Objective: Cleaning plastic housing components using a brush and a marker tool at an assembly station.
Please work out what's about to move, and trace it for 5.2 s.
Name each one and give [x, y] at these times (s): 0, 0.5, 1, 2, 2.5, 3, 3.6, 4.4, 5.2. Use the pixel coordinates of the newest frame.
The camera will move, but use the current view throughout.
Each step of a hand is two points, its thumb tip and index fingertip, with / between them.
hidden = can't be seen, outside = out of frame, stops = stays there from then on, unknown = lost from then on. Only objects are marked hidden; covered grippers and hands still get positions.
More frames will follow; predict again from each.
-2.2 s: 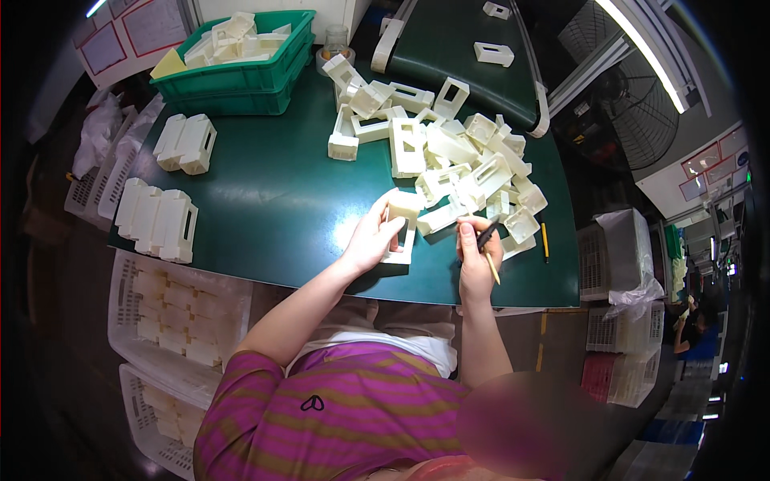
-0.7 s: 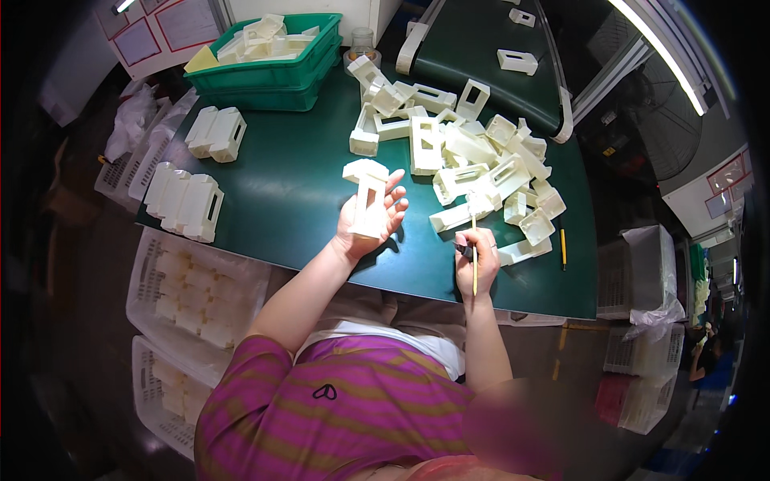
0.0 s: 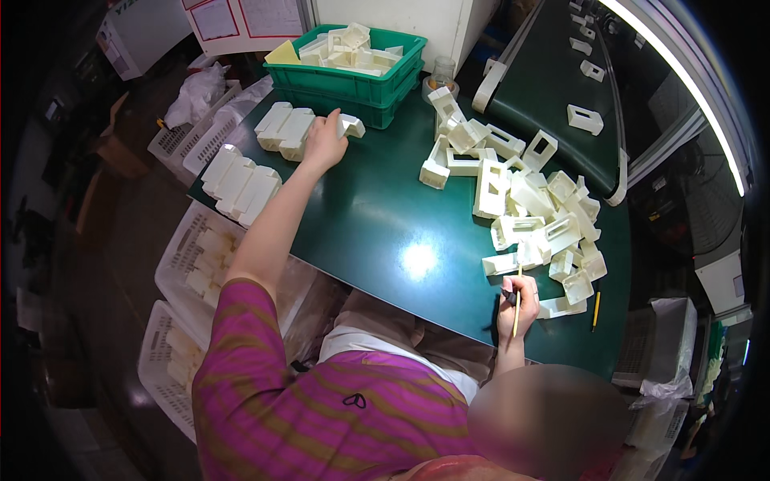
wooden swab stick with white tip: [517, 301] [554, 269] [589, 116] [565, 360] [550, 365] [554, 372] [543, 350] [543, 338] [555, 330]
black pen-shaped trimming knife: [510, 296] [549, 269] [569, 116] [550, 352] [549, 352] [548, 351] [537, 360] [556, 359] [556, 354]
white plastic housing: [342, 126] [322, 128] stops
white plastic housing: [585, 118] [585, 118] [593, 123] [524, 308] [520, 329] [520, 336] [515, 298] [510, 296] [512, 271]
left hand: [343, 139]/[337, 112] [423, 171]/[432, 157] [431, 191]/[440, 194] [530, 310]/[531, 307] [522, 322]/[527, 320] [517, 335]/[527, 325] [504, 315]/[521, 289] [499, 300]/[513, 283] [512, 275]/[525, 268]
right hand: [508, 280]/[511, 282] [543, 243]/[536, 242] [569, 129]/[578, 117] [541, 354]/[566, 336] [527, 365]/[543, 340] [540, 370]/[554, 351] [557, 350]/[540, 343] [569, 337]/[549, 350] [572, 345]/[556, 344]

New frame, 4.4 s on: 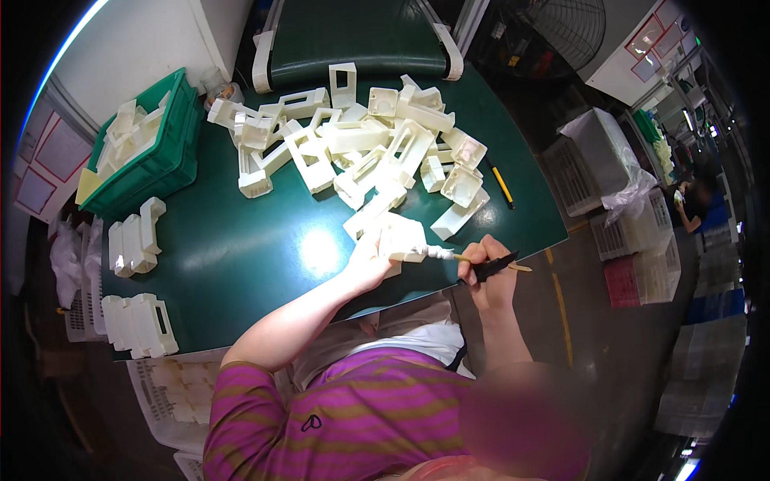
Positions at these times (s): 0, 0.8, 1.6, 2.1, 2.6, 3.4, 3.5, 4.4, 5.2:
wooden swab stick with white tip: [463, 257] [470, 242] [445, 244] [475, 227] [466, 247] [428, 264] [422, 268] [482, 267] [469, 277]
black pen-shaped trimming knife: [492, 267] [488, 263] [466, 273] [459, 232] [450, 229] hidden hidden [452, 255] [437, 259]
white plastic housing: [402, 242] [373, 229] [364, 213] [363, 197] [283, 242] [165, 323] stops
white plastic housing: [461, 185] [461, 185] [461, 185] [461, 185] [461, 185] [379, 259] [368, 264] [391, 267] [400, 291]
left hand: [396, 250]/[398, 225] [378, 232]/[390, 213] [341, 194]/[350, 168] [340, 175]/[371, 169] [268, 223]/[280, 205] [324, 268]/[355, 263] [346, 260]/[373, 259] [378, 248]/[406, 232] [404, 289]/[414, 261]
right hand: [490, 238]/[478, 264] [498, 243]/[480, 255] [478, 239]/[468, 259] [458, 232]/[464, 217] [454, 239]/[458, 218] [415, 277]/[422, 269] [407, 285]/[412, 278] [461, 272]/[456, 249] [453, 285]/[444, 261]

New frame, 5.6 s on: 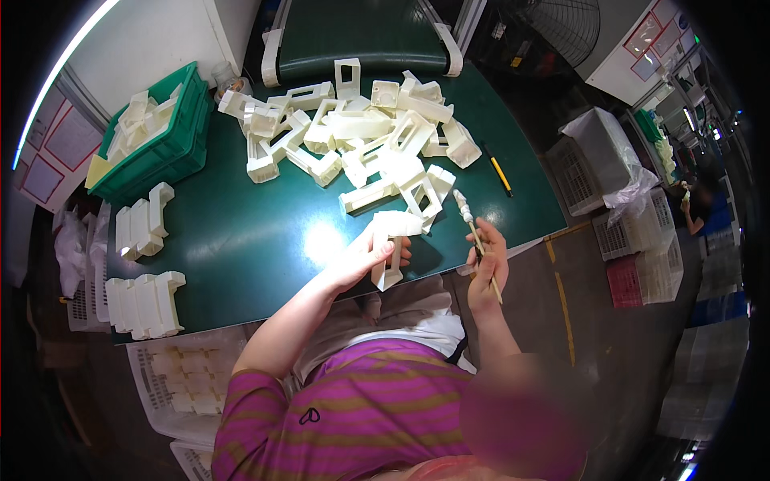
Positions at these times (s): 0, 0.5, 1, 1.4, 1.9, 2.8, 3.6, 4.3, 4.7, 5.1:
wooden swab stick with white tip: [478, 243] [451, 265] [461, 250] [461, 236] [459, 240] [441, 220] [441, 223] [440, 221] [474, 177] [446, 199]
black pen-shaped trimming knife: [478, 254] [456, 290] [473, 266] [488, 246] [479, 263] [462, 243] [464, 243] [467, 238] [465, 213] [434, 197]
white plastic housing: [391, 245] [388, 235] [386, 231] [390, 231] [393, 228] [312, 239] [235, 264] [188, 303] [182, 307] [182, 307]
left hand: [395, 245]/[402, 226] [399, 247]/[389, 212] [389, 245]/[389, 211] [390, 248]/[399, 218] [402, 251]/[393, 210] [283, 226]/[319, 208] [225, 265]/[230, 240] [208, 326]/[193, 303] [253, 288]/[241, 266] [351, 275]/[351, 255]
right hand: [489, 253]/[476, 227] [473, 258]/[453, 266] [486, 239]/[463, 251] [491, 218]/[479, 239] [485, 231]/[466, 250] [465, 209]/[463, 227] [467, 207]/[462, 224] [467, 206]/[462, 222] [447, 215]/[458, 182] [423, 208]/[439, 190]

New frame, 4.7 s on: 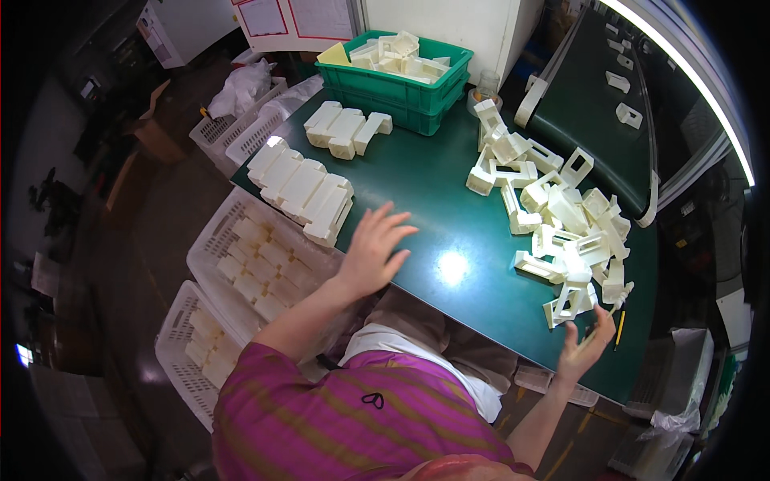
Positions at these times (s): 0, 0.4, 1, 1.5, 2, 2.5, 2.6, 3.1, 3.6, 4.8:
wooden swab stick with white tip: [611, 313] [578, 313] [550, 311] [551, 332] [546, 328] [539, 314] [539, 315] [561, 320] [550, 327] [566, 322]
black pen-shaped trimming knife: [586, 333] [572, 305] [523, 316] [546, 326] [538, 309] [530, 284] [531, 284] [554, 299] [539, 328] [568, 341]
white plastic housing: [570, 295] [570, 295] [524, 274] [503, 277] [500, 284] [500, 294] [500, 293] [504, 294] [502, 296] [522, 296]
left hand: [404, 254]/[414, 231] [481, 310]/[495, 296] [502, 278]/[515, 271] [497, 256]/[518, 270] [497, 260]/[517, 274] [503, 277]/[516, 282] [504, 278]/[516, 283] [506, 286]/[518, 291] [504, 290]/[515, 296] [512, 320]/[528, 290]
right hand: [575, 325]/[598, 307] [558, 307]/[579, 303] [520, 313]/[538, 308] [530, 327]/[545, 319] [537, 325]/[546, 305] [532, 309]/[537, 289] [533, 309]/[538, 290] [559, 311]/[564, 296] [560, 314]/[542, 320] [586, 317]/[568, 327]

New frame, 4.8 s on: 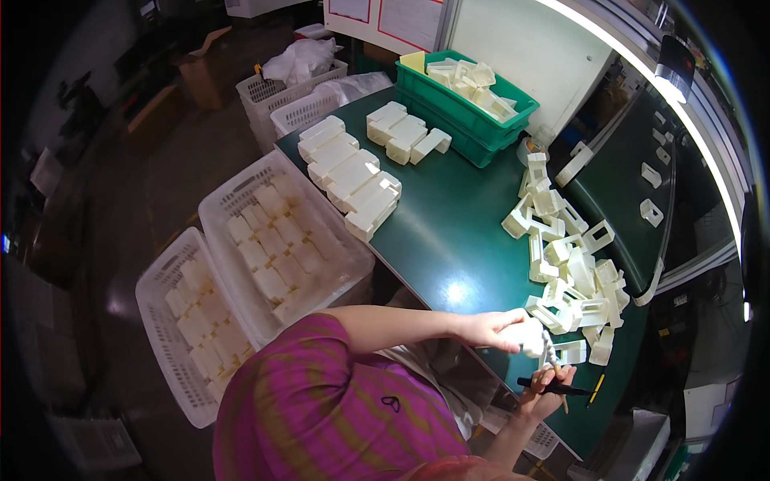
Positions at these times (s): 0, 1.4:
wooden swab stick with white tip: [556, 370] [533, 368]
black pen-shaped trimming knife: [553, 387] [524, 385]
white plastic housing: [528, 337] [476, 290]
left hand: [513, 355]/[532, 333] [486, 280]/[505, 285]
right hand: [574, 370]/[557, 375] [548, 371]/[530, 371]

